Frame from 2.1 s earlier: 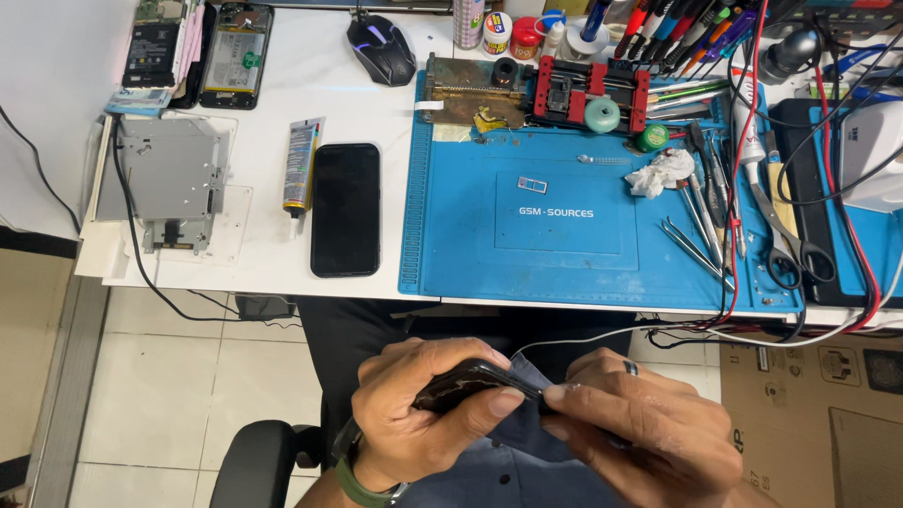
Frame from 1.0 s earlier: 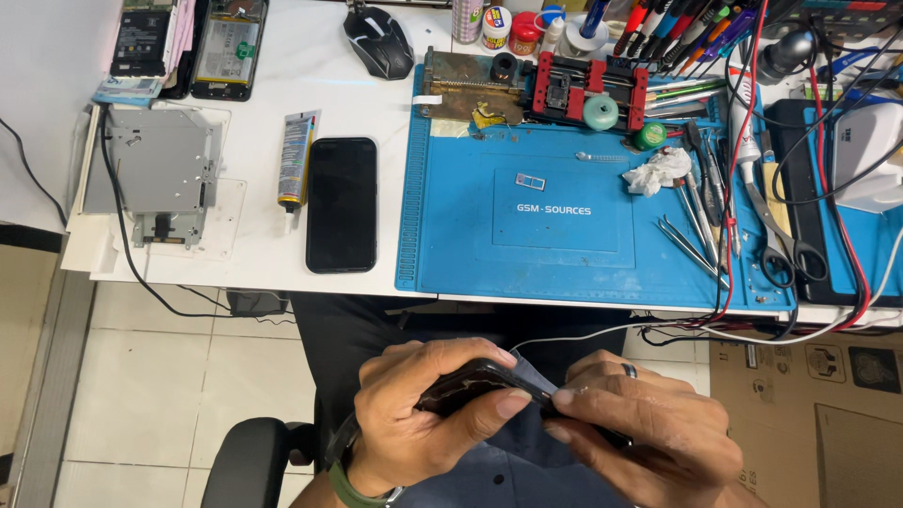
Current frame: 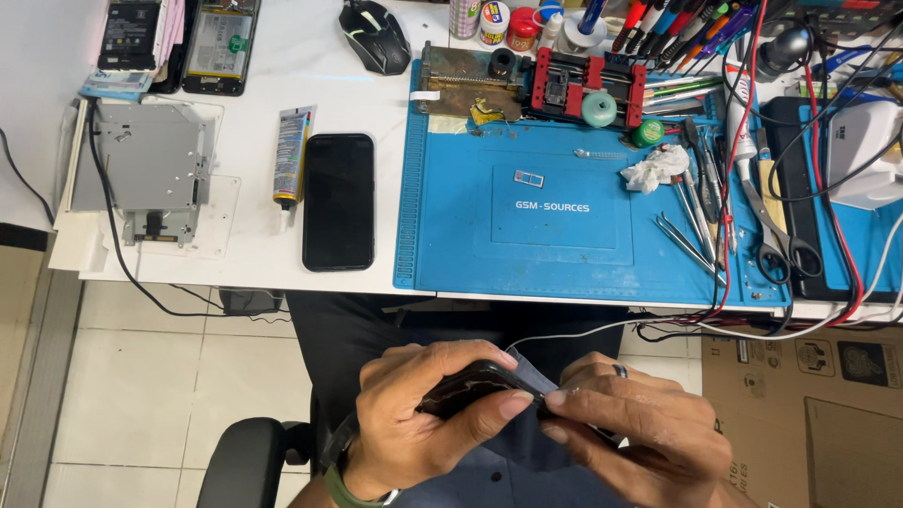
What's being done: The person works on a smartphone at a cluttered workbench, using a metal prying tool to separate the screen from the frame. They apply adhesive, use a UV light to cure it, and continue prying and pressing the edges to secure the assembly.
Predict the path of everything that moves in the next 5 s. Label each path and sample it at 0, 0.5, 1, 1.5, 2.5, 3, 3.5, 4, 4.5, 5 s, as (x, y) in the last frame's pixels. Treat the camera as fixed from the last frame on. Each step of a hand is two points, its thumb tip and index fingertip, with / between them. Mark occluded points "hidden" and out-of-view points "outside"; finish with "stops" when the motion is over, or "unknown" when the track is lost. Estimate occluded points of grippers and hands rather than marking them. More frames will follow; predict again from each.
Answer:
black smartphone with damaged screen: (490, 389) (489, 392) (490, 408) (466, 396) (466, 392) (467, 393) (481, 401) (484, 410) stops
left hand: (522, 396)/(506, 358) (525, 400)/(508, 362) (448, 412)/(503, 350) (340, 366)/(504, 328) (355, 364)/(499, 313) (363, 369)/(496, 316) (388, 365)/(513, 360) (390, 372)/(517, 374) stops
right hand: (541, 429)/(558, 397) (539, 432)/(558, 401) (548, 428)/(571, 408) (522, 414)/(538, 379) (520, 410)/(536, 373) (518, 410)/(537, 371) (537, 409)/(556, 378) (536, 423)/(564, 394) (541, 425)/(570, 395) (543, 427)/(564, 388)

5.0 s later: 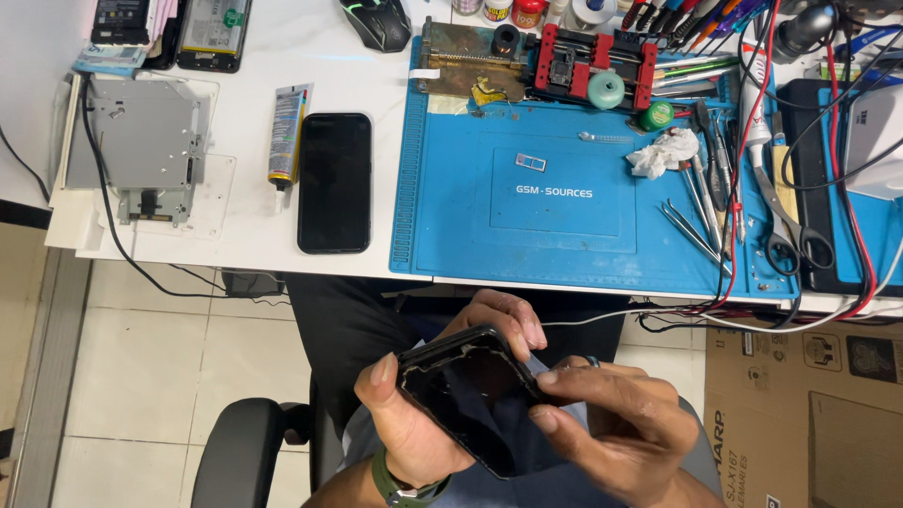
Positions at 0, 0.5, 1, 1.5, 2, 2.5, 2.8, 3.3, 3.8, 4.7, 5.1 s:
black smartphone with damaged screen: (477, 401) (438, 368) (440, 360) (454, 368) (470, 377) (517, 394) (540, 404) (530, 382) (526, 282) (544, 261) (552, 288)
black phone back cover: hidden hidden hidden hidden hidden hidden hidden hidden hidden (559, 253) (562, 283)
left hand: (377, 356)/(512, 363) (330, 306)/(453, 325) (338, 298)/(401, 283) (366, 307)/(447, 309) (405, 308)/(472, 320) (479, 318)/(510, 360) (506, 322)/(530, 363) (493, 292)/(522, 308) (475, 187)/(504, 195) (595, 308)/(472, 174) (604, 369)/(508, 197)
right hand: (538, 416)/(560, 378) (545, 428)/(532, 383) (537, 426)/(518, 379) (540, 422)/(516, 389) (537, 409)/(515, 394) (590, 407)/(555, 378) (607, 423)/(582, 389) (588, 460)/(569, 427) (570, 365)/(539, 339) (606, 306)/(592, 267) (596, 404)/(561, 273)

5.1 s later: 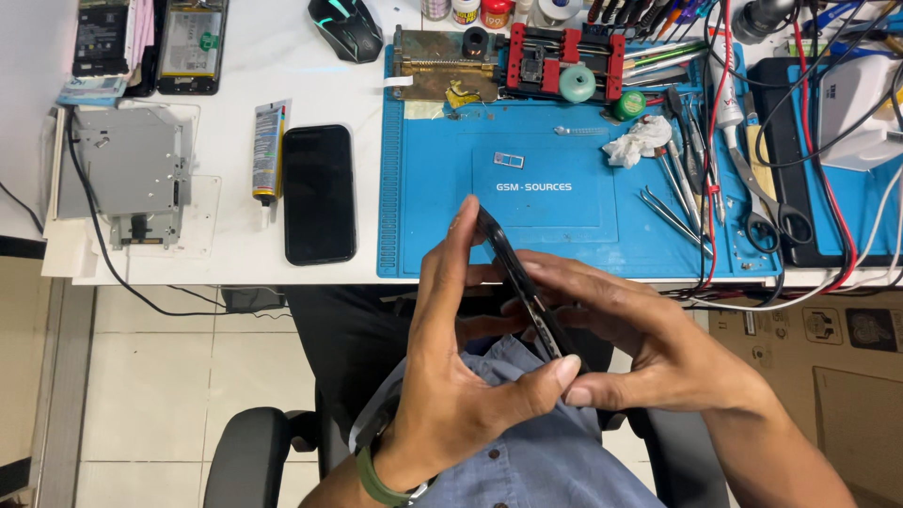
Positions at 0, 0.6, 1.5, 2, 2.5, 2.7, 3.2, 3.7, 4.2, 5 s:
black smartphone with damaged screen: (519, 289) (534, 287) (523, 289) (516, 278) (553, 360) (561, 438) (579, 464) (637, 477) (638, 463) (637, 423)
black phone back cover: (528, 284) (544, 247) (535, 243) (527, 271) (590, 259) (617, 281) (614, 307) (627, 349) (627, 306) (621, 328)
left hand: (568, 364)/(469, 205) (566, 336)/(526, 240) (556, 338)/(492, 221) (554, 329)/(445, 204) (532, 351)/(457, 257) (509, 414)/(459, 338) (490, 451)/(421, 400) (536, 485)/(433, 438) (550, 468)/(447, 433) (521, 441)/(446, 415)
right hand: (570, 397)/(531, 273) (583, 296)/(570, 241) (592, 285)/(565, 232) (578, 344)/(541, 270) (684, 251)/(663, 217) (700, 248)/(685, 221) (694, 275)/(693, 239) (711, 316)/(703, 282) (681, 242)/(661, 216) (769, 347)/(737, 299)

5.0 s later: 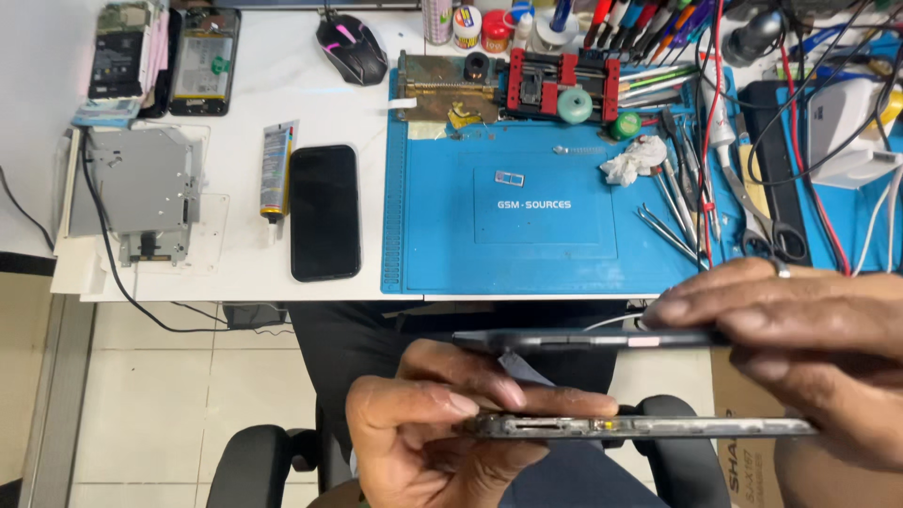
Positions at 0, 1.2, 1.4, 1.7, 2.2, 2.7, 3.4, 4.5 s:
black smartphone with damaged screen: (638, 426) (651, 399) (617, 380) (608, 421) (617, 419) (599, 385) (600, 379) (598, 369)
black phone back cover: (621, 340) (651, 326) (616, 303) (616, 360) (626, 383) (600, 338) (609, 341) (607, 330)
left hand: (529, 444)/(456, 420) (508, 391)/(476, 357) (497, 381)/(462, 356) (465, 470)/(486, 341) (422, 467)/(522, 402) (429, 409)/(525, 352) (431, 405)/(528, 349) (446, 374)/(544, 340)
right hand: (762, 357)/(730, 312) (810, 395)/(770, 288) (607, 436)/(667, 368) (649, 423)/(726, 361) (639, 409)/(706, 388) (624, 375)/(668, 337) (621, 380)/(668, 345) (621, 366)/(662, 331)

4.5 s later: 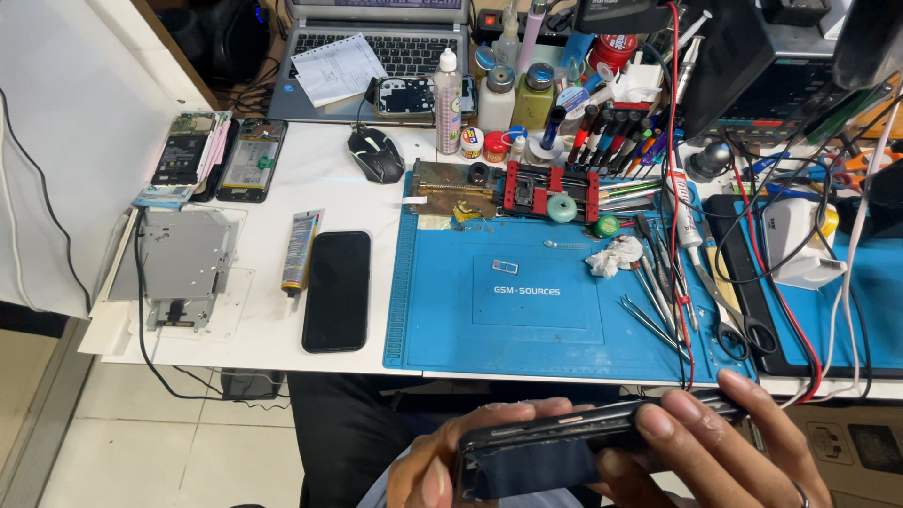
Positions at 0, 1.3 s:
left hand: (448, 448)/(535, 420) (472, 482)/(522, 436)

